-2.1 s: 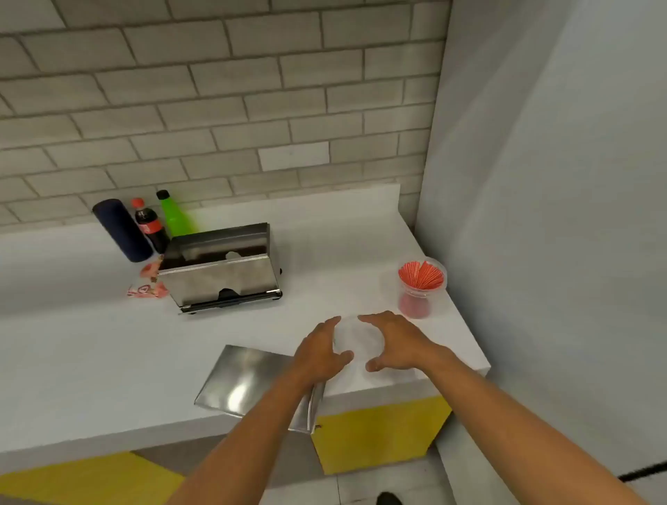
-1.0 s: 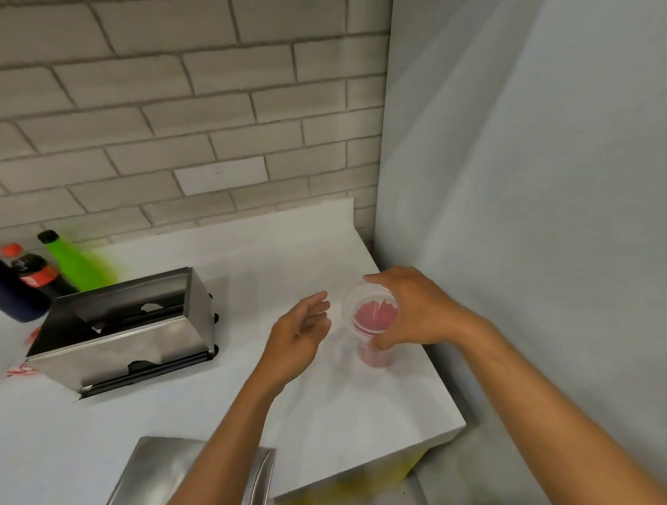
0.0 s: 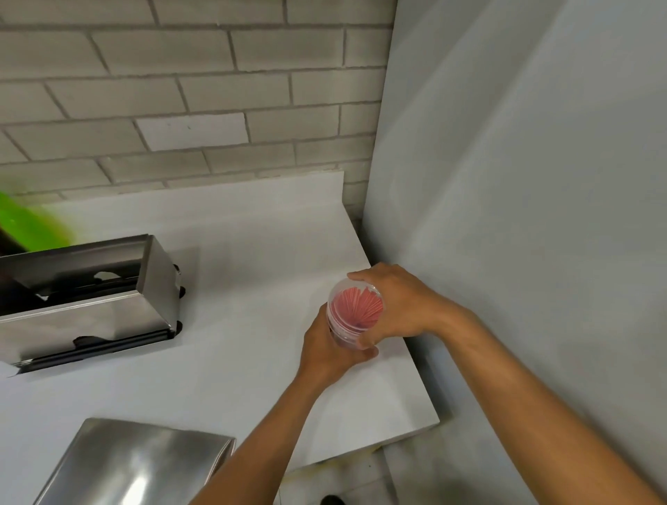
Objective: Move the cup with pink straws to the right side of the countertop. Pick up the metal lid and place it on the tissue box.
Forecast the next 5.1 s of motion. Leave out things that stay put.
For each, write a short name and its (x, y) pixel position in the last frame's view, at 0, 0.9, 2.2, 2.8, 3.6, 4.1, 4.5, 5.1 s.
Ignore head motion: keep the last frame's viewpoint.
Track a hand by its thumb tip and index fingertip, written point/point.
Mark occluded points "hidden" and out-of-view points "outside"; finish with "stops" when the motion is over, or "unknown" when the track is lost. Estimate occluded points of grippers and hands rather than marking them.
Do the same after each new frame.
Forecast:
left hand: (386, 352)/(356, 299) (379, 350)/(343, 309) (378, 346)/(340, 308) (379, 346)/(340, 307) (380, 349)/(341, 309) (379, 349)/(340, 309) (377, 358)/(336, 306) (110, 427)/(98, 408)
right hand: (357, 347)/(349, 272) (360, 353)/(336, 274) (353, 354)/(334, 280) (358, 358)/(337, 277) (377, 356)/(331, 287) (363, 355)/(332, 283) (353, 363)/(319, 273) (217, 450)/(212, 382)

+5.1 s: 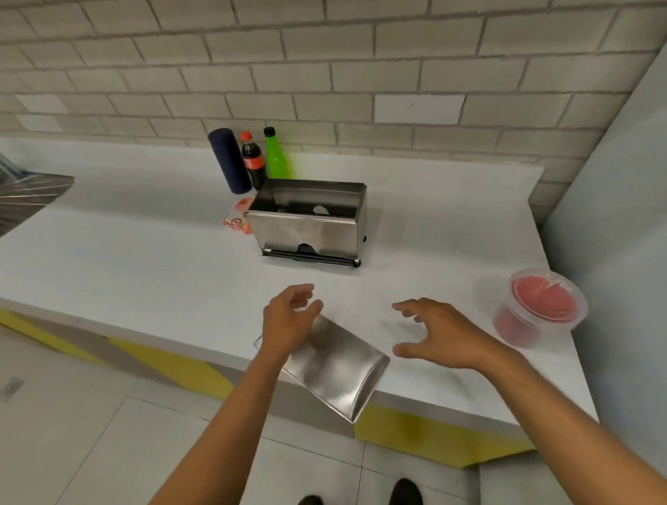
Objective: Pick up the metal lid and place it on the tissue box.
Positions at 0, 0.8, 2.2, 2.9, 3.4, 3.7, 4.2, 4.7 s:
rectangular metal lid: (328, 362) (313, 360) (288, 238) (300, 195) (302, 193) (301, 194) (303, 194) (306, 198)
left hand: (319, 305)/(314, 291) (280, 350)/(275, 331) (255, 276)/(237, 240) (268, 221)/(259, 184) (266, 215)/(256, 191) (265, 216)/(256, 195) (267, 213)/(256, 194) (267, 211)/(262, 201)
right hand: (392, 350)/(392, 304) (347, 409)/(356, 414) (347, 261)/(355, 251) (348, 217)/(357, 211) stops

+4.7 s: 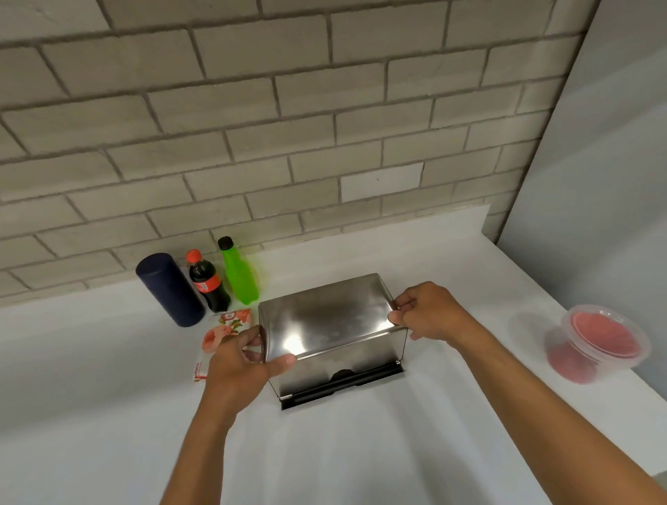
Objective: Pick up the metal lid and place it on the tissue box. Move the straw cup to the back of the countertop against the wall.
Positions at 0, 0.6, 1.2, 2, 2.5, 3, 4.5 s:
clear plastic cup with pink straws: (591, 345) (591, 345) (591, 345) (582, 338) (496, 298) (446, 260) (427, 243)
clear round plastic lid: (607, 334) (607, 334) (607, 334) (593, 327) (505, 288) (450, 248) (429, 230)
left hand: (295, 356)/(270, 340) (370, 329)/(345, 290) (576, 374)/(534, 324) (607, 365)/(564, 330) (516, 320)/(487, 295) (461, 274)/(441, 256) (443, 265)/(411, 255)
right hand: (392, 317)/(392, 311) (518, 316)/(521, 307) (637, 354)/(639, 309) (623, 357)/(590, 331) (525, 307)/(504, 293) (466, 260)/(451, 254) (458, 246)/(457, 234)

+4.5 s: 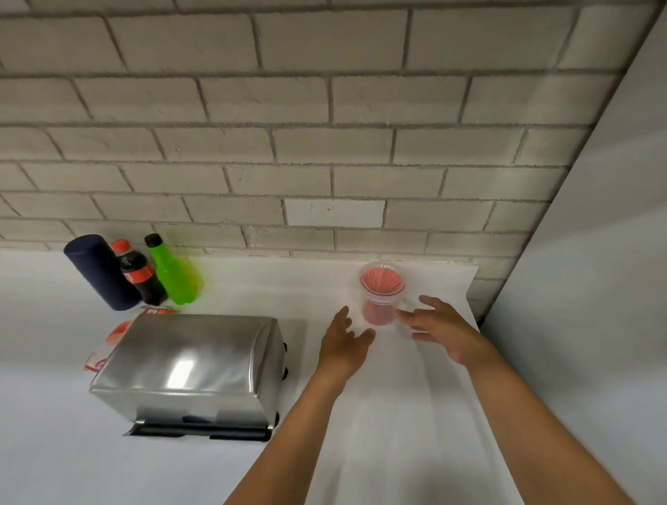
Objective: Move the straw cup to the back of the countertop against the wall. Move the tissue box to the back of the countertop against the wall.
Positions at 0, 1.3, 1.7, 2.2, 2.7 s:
rectangular metal lid: (185, 354) (190, 354) (214, 336) (256, 295) (269, 278)
stainless steel tissue box: (195, 387) (192, 390) (216, 369) (257, 324) (271, 305)
left hand: (370, 329)/(345, 304) (147, 407)/(128, 334) (180, 382)/(158, 312) (223, 333)/(209, 273) (237, 312)/(227, 257)
right hand: (394, 311)/(415, 294) (206, 414)/(242, 325) (236, 388)/(260, 309) (279, 340)/(294, 275) (295, 320)/(306, 258)

